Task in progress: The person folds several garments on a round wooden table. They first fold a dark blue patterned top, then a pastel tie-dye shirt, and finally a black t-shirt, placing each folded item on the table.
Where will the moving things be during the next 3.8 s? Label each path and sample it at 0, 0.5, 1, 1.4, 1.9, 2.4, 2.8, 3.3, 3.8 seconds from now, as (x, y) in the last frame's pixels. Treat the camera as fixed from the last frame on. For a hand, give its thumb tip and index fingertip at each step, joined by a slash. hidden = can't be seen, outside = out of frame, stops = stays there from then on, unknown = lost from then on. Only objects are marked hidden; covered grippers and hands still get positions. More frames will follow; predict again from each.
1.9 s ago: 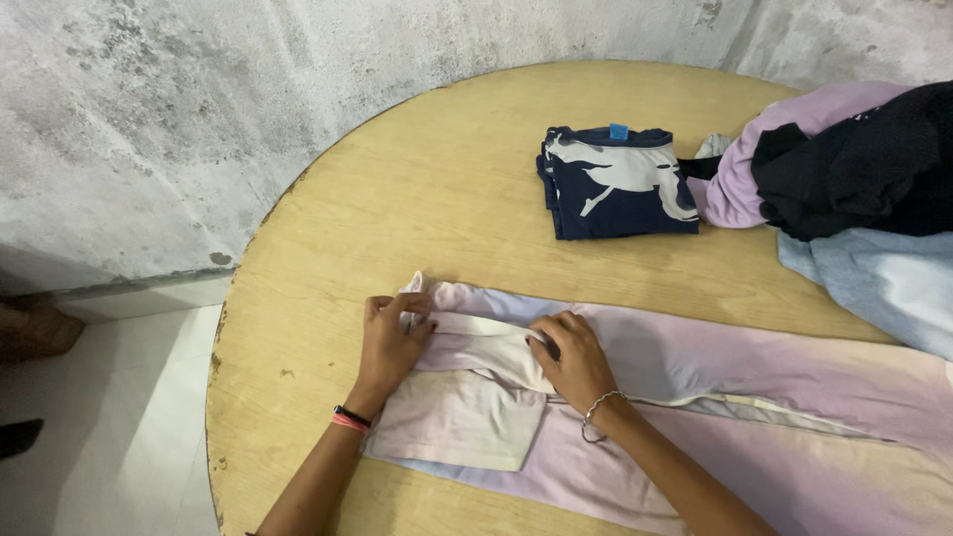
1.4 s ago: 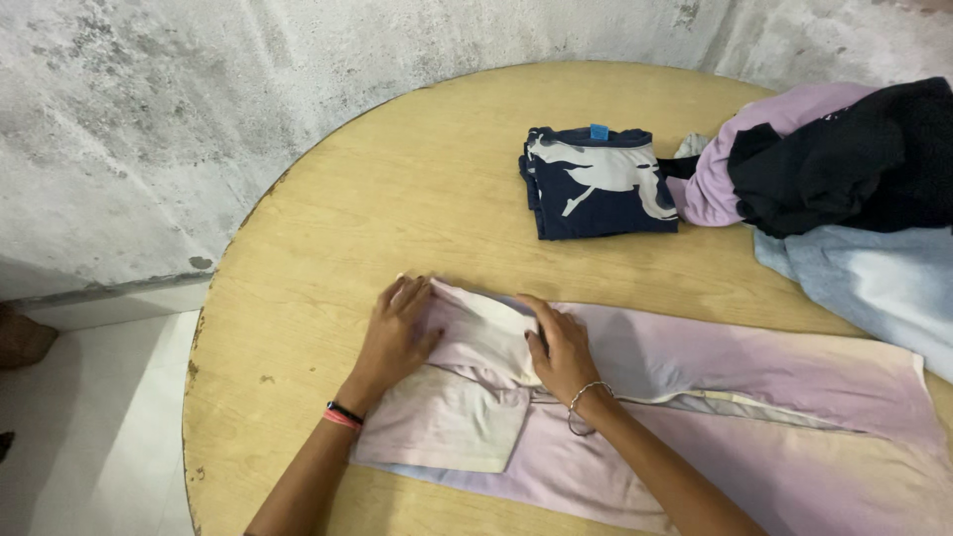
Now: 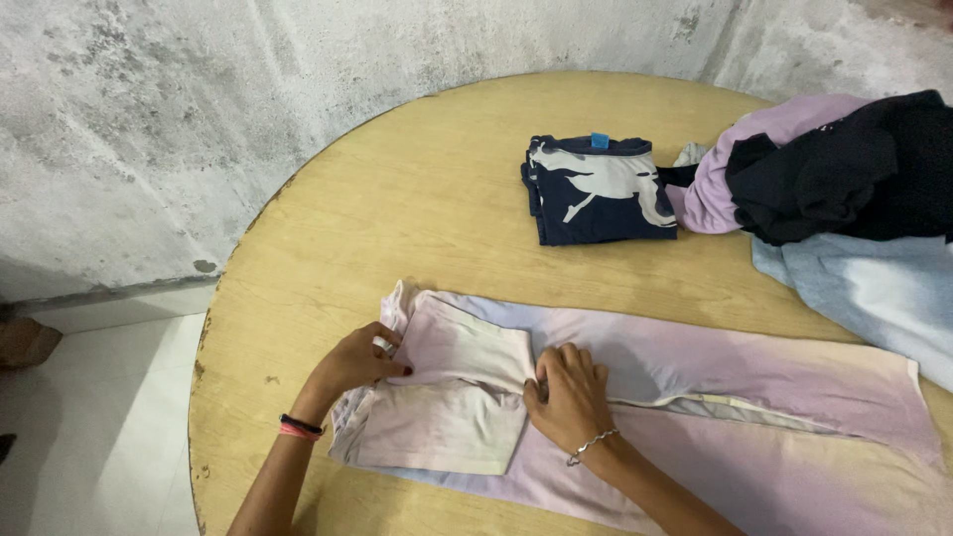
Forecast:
pastel tie-dye shirt: (625, 414) (632, 415) (627, 411) (622, 415) (617, 409) (603, 404) (611, 407) stops
left hand: (408, 373)/(396, 343) (466, 372)/(427, 309) (455, 362)/(421, 303) (419, 305)/(401, 274) (431, 300)/(406, 257) (739, 433)/(727, 357) (687, 400)/(702, 356) (704, 415)/(716, 389) (752, 462)/(757, 404)
right hand: (532, 384)/(540, 373) (499, 408)/(495, 358) (542, 381)/(549, 334) (647, 385)/(661, 338) (727, 382)/(732, 343) (923, 423)/outside (877, 432)/(880, 412) (896, 443)/(892, 423) outside

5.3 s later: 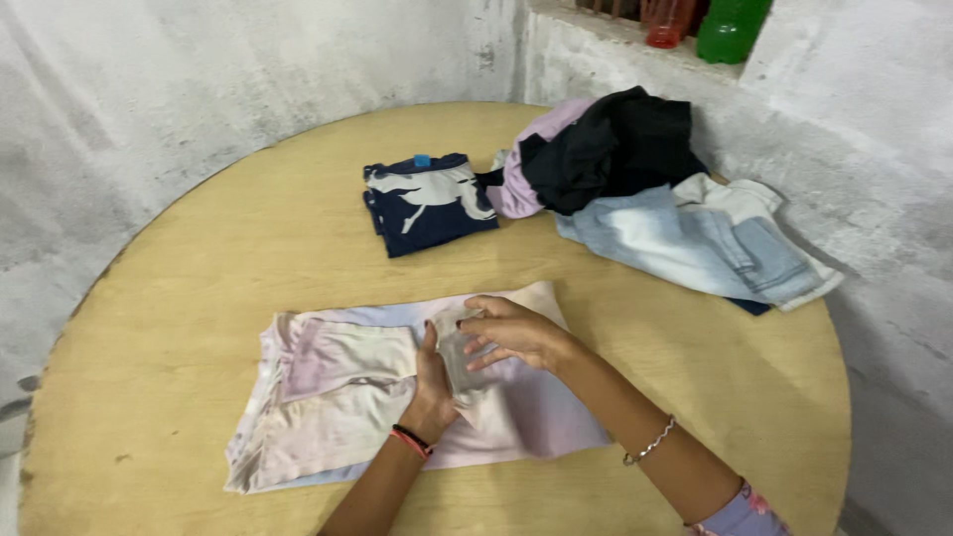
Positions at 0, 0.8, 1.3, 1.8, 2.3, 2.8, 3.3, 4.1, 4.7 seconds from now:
pastel tie-dye shirt: (424, 387) (418, 385) (416, 384) (423, 384) (423, 382) (467, 371) stops
left hand: (427, 320)/(481, 318) (465, 340)/(469, 306) (451, 320)/(450, 301) (473, 334)/(456, 296) (501, 354)/(472, 317) (506, 359)/(481, 319) (477, 349)/(469, 329) (507, 369)/(503, 331) (532, 386)/(510, 314)
right hand: (462, 325)/(465, 307) (536, 315)/(531, 305) (535, 289)/(540, 287) (556, 293)/(553, 282) (525, 355)/(518, 318) (526, 347)/(516, 309) (524, 351)/(511, 319) (576, 335)/(572, 324) (554, 349)/(554, 309)

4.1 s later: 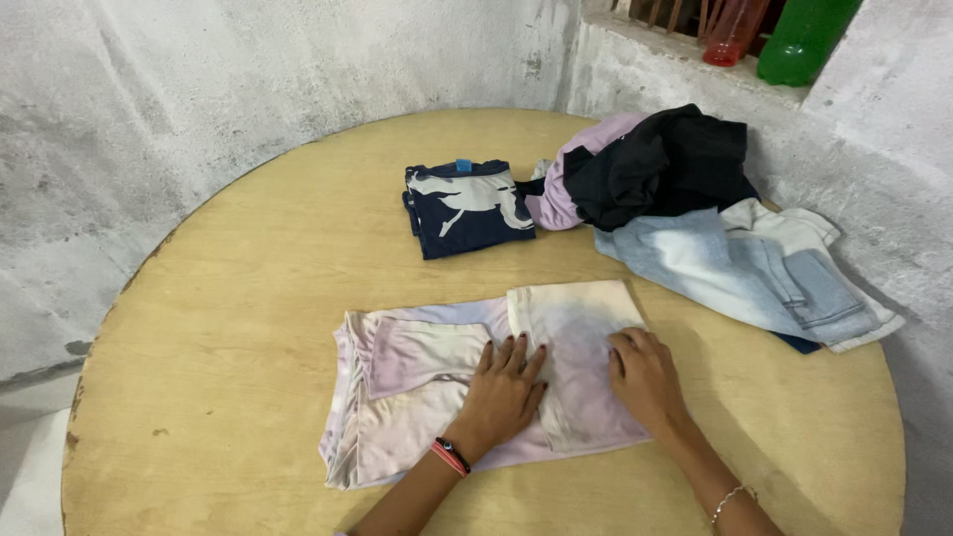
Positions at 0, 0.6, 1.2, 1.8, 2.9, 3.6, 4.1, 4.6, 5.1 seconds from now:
pastel tie-dye shirt: (500, 384) (502, 387) (499, 384) (574, 361) (489, 364) stops
left hand: (542, 384)/(540, 345) (567, 404)/(549, 328) (587, 421)/(563, 349) (636, 364)/(628, 319) (437, 327)/(451, 305) (476, 333)/(464, 294) (470, 344)/(438, 311) (500, 374)/(480, 319) (561, 426)/(550, 365)
right hand: (615, 355)/(611, 343) (592, 368)/(594, 327) (624, 347)/(654, 337) (695, 302)/(694, 300) (511, 334)/(520, 302) (501, 353)/(501, 313) (509, 383)/(512, 334) (501, 397)/(498, 347) (515, 335)/(505, 302)

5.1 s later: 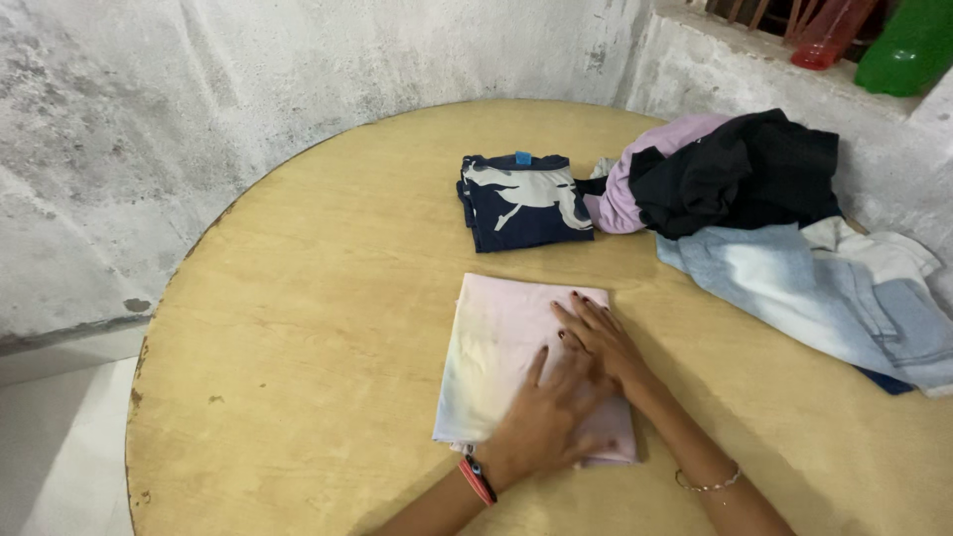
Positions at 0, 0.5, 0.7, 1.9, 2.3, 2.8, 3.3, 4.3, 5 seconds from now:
pastel tie-dye shirt: (533, 369) (536, 360) (539, 365) (520, 375) (515, 370) (529, 347) (611, 223) (596, 334) (591, 313)
left hand: (609, 441)/(601, 374) (539, 369)/(522, 326) (515, 356)/(471, 319) (481, 398)/(441, 401) (479, 391)/(450, 405) (476, 367)/(472, 362) (522, 260)/(549, 244) (580, 324)/(567, 288) (507, 299)/(486, 306)
right hand: (560, 336)/(552, 301) (569, 331)/(566, 297) (568, 336)/(569, 302) (469, 307)/(471, 273) (473, 315)/(471, 302) (512, 262)/(509, 249) (690, 209)/(692, 186) (597, 308)/(602, 276) (639, 321)/(661, 293)

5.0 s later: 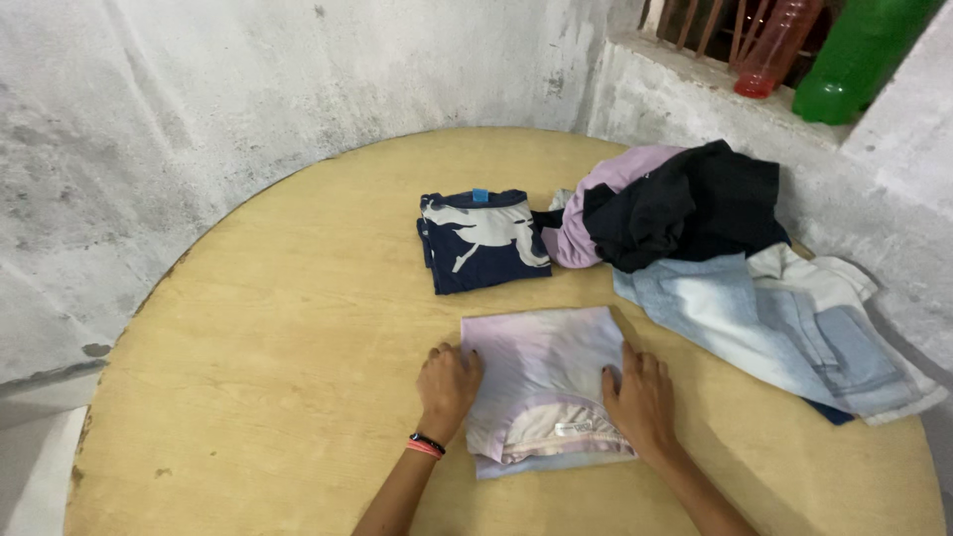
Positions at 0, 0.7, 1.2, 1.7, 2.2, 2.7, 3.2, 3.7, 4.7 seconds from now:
pastel tie-dye shirt: (546, 387) (544, 383) (487, 229) (478, 225) (483, 232) stops
black t-shirt with white print: (679, 204) (679, 204) (679, 204) (679, 204) (685, 206) (691, 231) (639, 349) (555, 413) (549, 434)
left hand: (475, 351)/(455, 358) (493, 347)/(478, 330) (442, 209)/(428, 178) (485, 251)/(466, 224) (509, 276)/(500, 254) (611, 328)/(620, 321) (537, 400)/(523, 347) (432, 449)/(419, 465) (414, 351)/(409, 346)
right hand: (607, 370)/(626, 340) (607, 353)/(601, 332) (543, 204)/(540, 193) (498, 243)/(506, 216) (587, 224)/(597, 213) (672, 283)/(675, 268) (599, 485)/(591, 471) (592, 455)/(579, 411) (673, 451)/(701, 475)

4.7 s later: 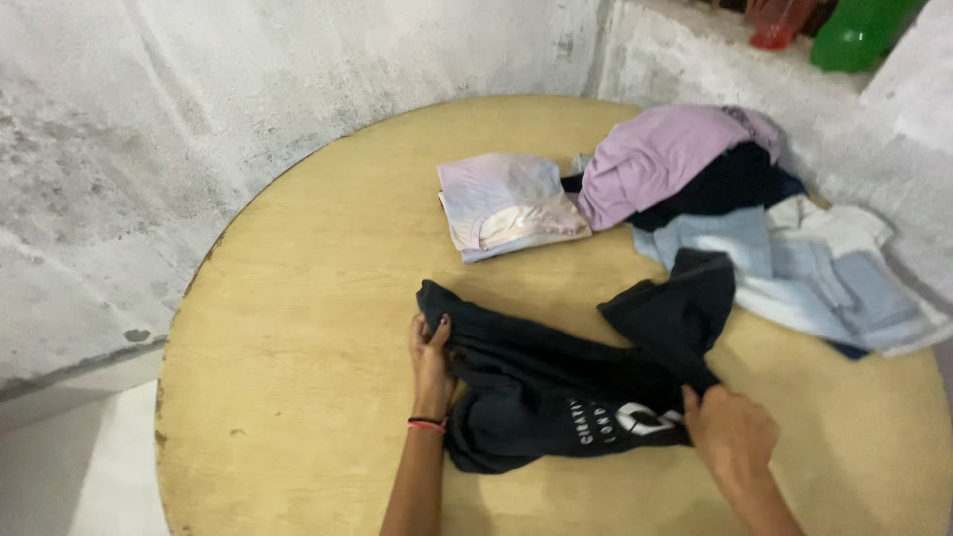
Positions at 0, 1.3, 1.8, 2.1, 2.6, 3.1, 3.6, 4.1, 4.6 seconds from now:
black t-shirt with white print: (573, 384) (554, 382) (560, 382) (562, 384) (568, 313) (568, 243) (559, 272) (571, 352) (570, 354)
left hand: (446, 319)/(440, 315) (418, 325)/(406, 310) (454, 336)/(441, 288) (452, 356)/(455, 309) (423, 291)/(410, 271) (385, 253)/(370, 199) (343, 248)/(272, 236) (418, 250)/(404, 182) (408, 365)/(390, 344)
right hand: (685, 390)/(711, 410) (807, 332)/(812, 334) (667, 340)/(638, 319) (658, 361)/(662, 334) (739, 255)/(755, 245) (759, 182)/(743, 147) (941, 160)/outside (703, 222)/(717, 176) (685, 370)/(687, 332)

